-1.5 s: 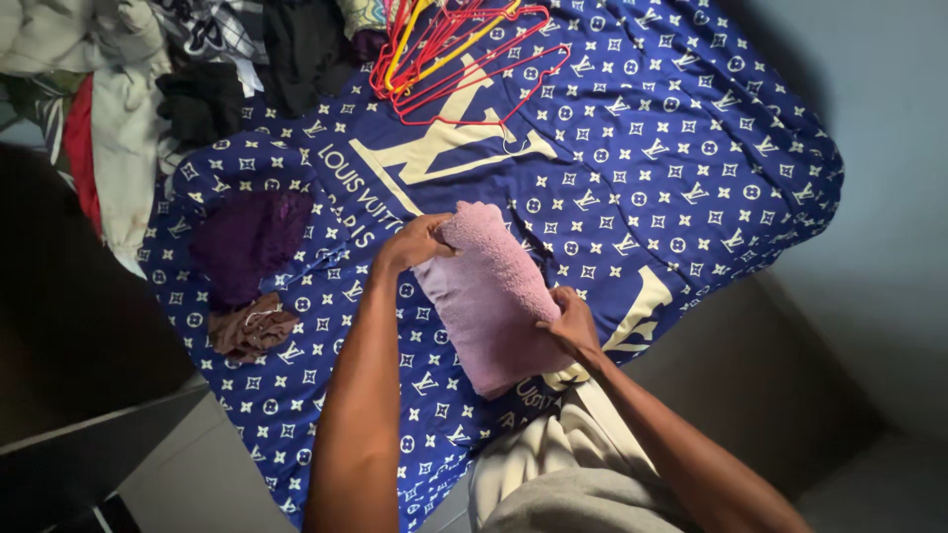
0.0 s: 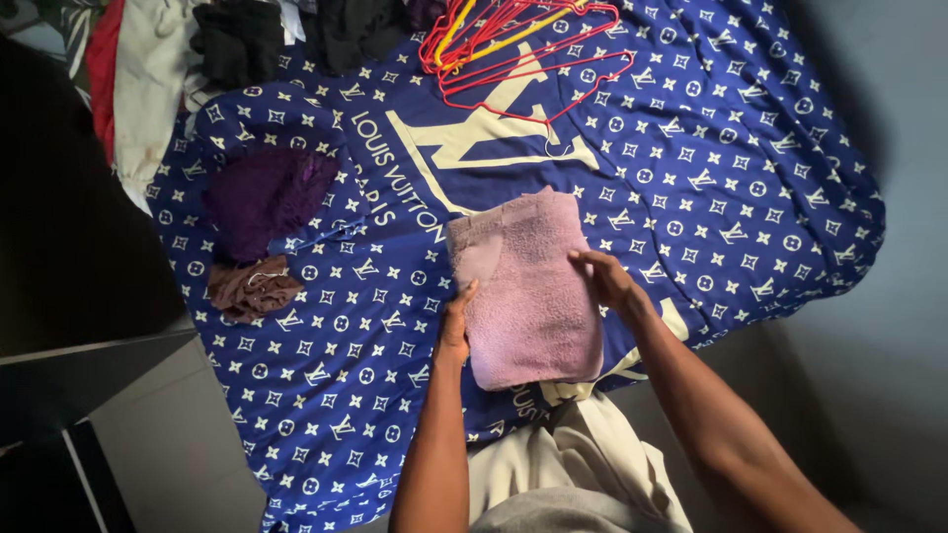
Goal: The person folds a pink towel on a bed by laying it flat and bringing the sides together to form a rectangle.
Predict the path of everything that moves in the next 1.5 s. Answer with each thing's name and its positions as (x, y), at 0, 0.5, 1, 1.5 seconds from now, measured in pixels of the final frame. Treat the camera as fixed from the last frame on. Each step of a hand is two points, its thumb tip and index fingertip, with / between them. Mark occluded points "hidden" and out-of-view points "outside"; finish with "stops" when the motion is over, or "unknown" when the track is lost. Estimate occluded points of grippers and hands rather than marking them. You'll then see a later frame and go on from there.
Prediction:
pink towel: (526, 290) (525, 289) (474, 309) (319, 386)
left hand: (474, 286)/(485, 280) (489, 289)/(480, 281) (426, 332)/(419, 308) (262, 420)/(260, 395)
right hand: (579, 254)/(563, 258) (552, 259)/(558, 249) (512, 280)/(517, 259) (345, 346)/(344, 308)

